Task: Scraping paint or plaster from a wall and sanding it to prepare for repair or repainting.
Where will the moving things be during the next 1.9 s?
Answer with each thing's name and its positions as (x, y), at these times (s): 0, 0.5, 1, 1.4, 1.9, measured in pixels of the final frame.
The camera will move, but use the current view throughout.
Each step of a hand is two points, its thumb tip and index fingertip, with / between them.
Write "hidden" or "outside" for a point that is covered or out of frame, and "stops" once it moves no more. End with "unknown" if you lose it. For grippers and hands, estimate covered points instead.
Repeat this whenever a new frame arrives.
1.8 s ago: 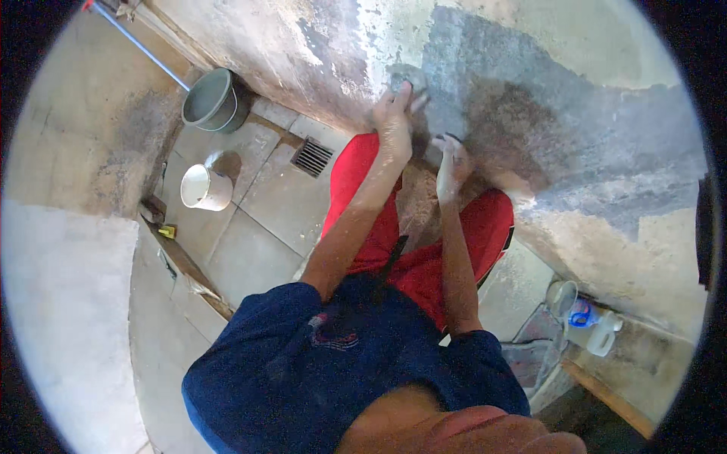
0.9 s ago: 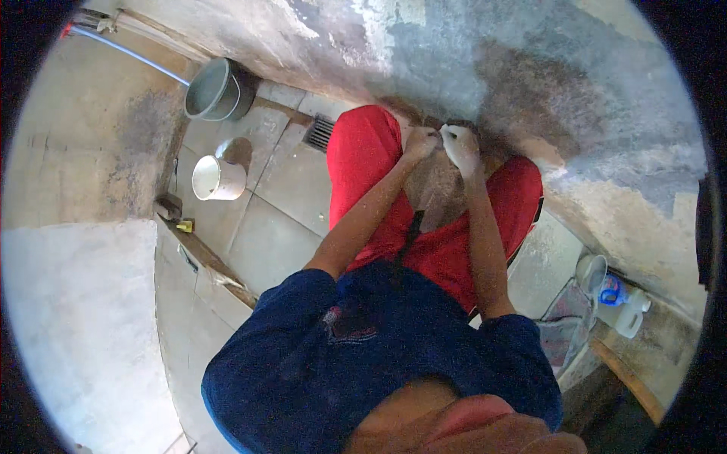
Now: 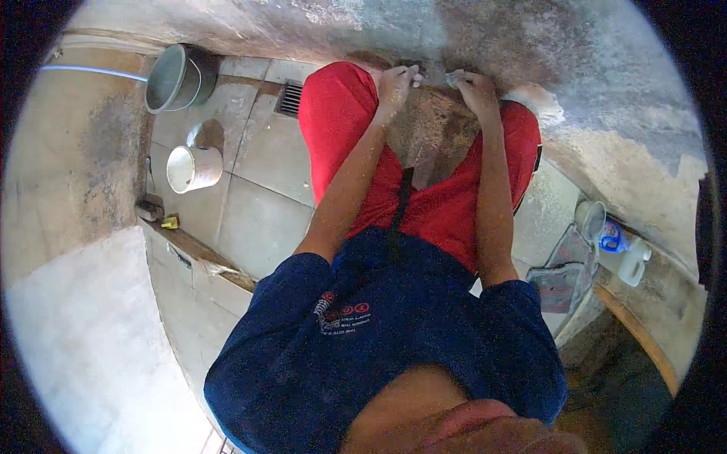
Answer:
worn gray-green sandpaper pad: (453, 79) (440, 74) (416, 90) (416, 81) outside
left hand: (423, 68)/(425, 76) (442, 73)/(439, 78) unknown
right hand: (455, 72)/(456, 73) (446, 65)/(443, 67) (414, 69)/(405, 75) (420, 64)/(411, 66) outside

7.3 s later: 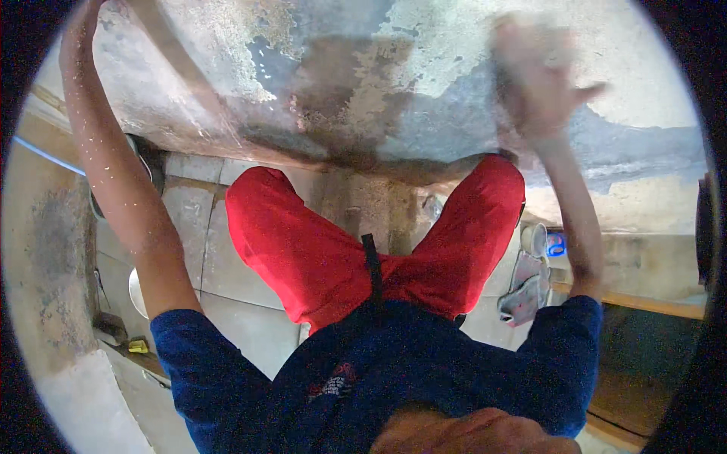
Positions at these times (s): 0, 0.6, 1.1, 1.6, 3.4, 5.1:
worn gray-green sandpaper pad: (517, 51) (506, 55) (465, 46) outside (530, 63) hidden
right hand: (476, 84)/(464, 50) (492, 70)/(482, 41) (488, 44)/(477, 3) outside (532, 81)/(532, 61) (419, 225)/(422, 227)

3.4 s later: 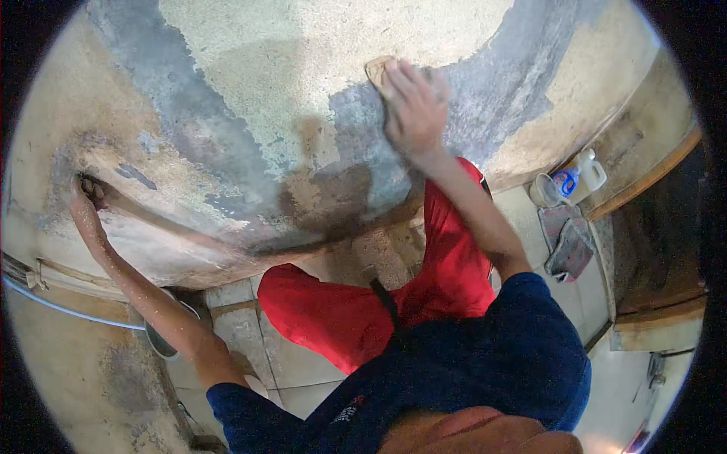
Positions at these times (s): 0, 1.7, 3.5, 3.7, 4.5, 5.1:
worn gray-green sandpaper pad: (384, 77) hidden (596, 200) (630, 181) hidden hidden
left hand: (77, 174)/(90, 185) (36, 170)/(42, 162) (354, 435)/(352, 434) outside unknown
right hand: (397, 89)/(384, 75) (437, 248)/(441, 248) (584, 169)/(572, 182) (618, 106)/(585, 158) unknown

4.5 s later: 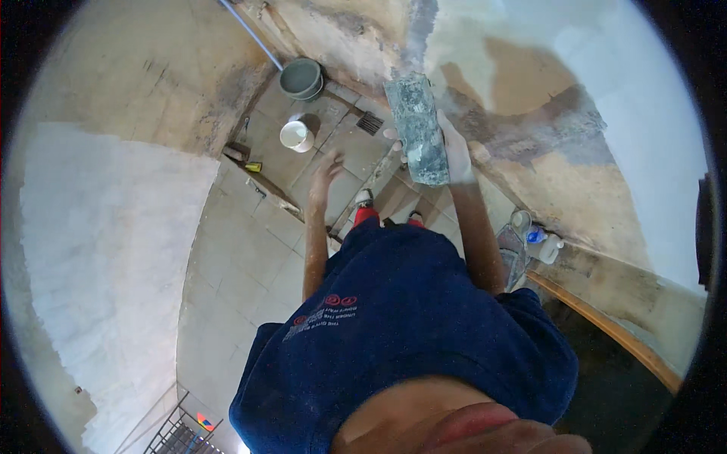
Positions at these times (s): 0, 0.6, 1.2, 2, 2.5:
worn gray-green sandpaper pad: (417, 128) (380, 121) (430, 106) (486, 64) (481, 41)
left hand: (329, 152)/(337, 147) (366, 108)/(388, 112) (417, 113)/(433, 122) outside outside
right hand: (443, 106)/(401, 105) (419, 148)/(408, 133) (421, 109)/(455, 83) (491, 59)/(506, 69) (479, 35)/(488, 40)

